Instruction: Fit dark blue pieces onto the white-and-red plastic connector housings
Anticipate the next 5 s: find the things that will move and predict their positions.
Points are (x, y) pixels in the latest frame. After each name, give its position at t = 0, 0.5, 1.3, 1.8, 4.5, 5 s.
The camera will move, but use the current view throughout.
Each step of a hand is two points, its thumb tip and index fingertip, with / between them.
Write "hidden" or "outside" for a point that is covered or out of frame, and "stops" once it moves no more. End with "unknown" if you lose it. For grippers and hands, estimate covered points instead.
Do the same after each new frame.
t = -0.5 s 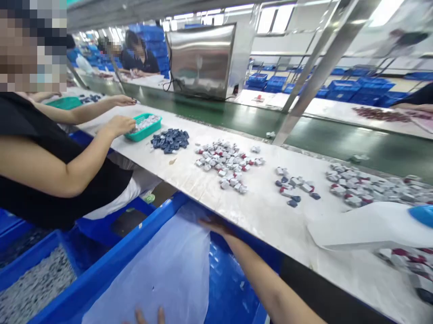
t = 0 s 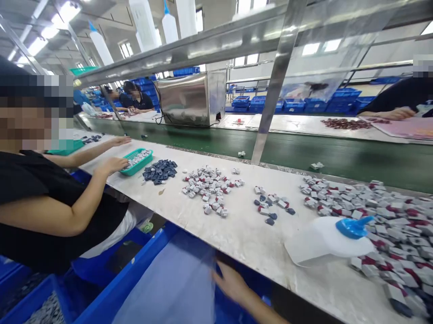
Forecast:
white connector housing: (316, 167) (316, 167) outside outside outside outside

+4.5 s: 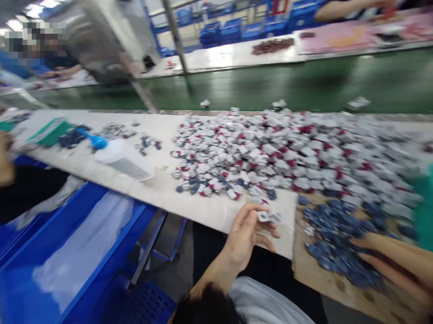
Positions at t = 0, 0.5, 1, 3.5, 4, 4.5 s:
white connector housing: (267, 216) (244, 213) (219, 210) (84, 203) hidden hidden

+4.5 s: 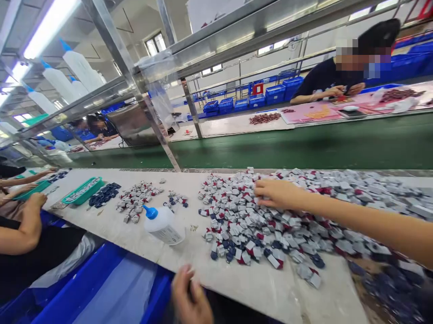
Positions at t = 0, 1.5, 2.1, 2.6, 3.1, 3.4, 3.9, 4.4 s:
white connector housing: hidden (318, 272) (319, 281) (318, 282) (320, 283) (323, 285) (321, 283) (333, 296)
right hand: (258, 201)/(259, 199) outside outside outside outside outside outside outside

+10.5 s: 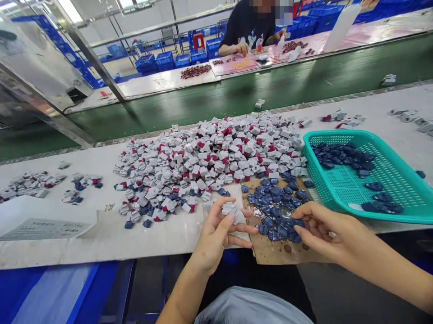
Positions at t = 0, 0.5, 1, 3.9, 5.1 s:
white connector housing: (233, 213) (231, 219) (237, 226) hidden hidden
white connector housing: (259, 103) (259, 103) (259, 103) (201, 92) (247, 227)
left hand: (238, 211)/(235, 199) (241, 223)/(237, 212) (249, 230)/(241, 220) (196, 102)/(195, 98) (256, 240)/(242, 233)

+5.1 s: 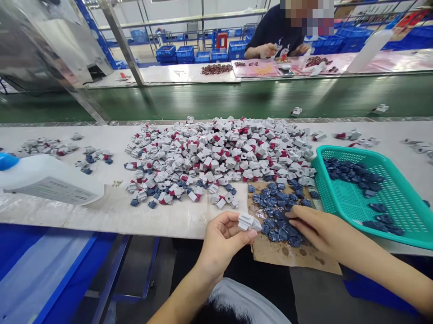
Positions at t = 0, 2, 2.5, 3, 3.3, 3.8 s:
white connector housing: (296, 112) (296, 112) (296, 112) (258, 104) (266, 88) (213, 188)
right hand: (291, 220)/(294, 227) (341, 176)/(343, 177) unknown

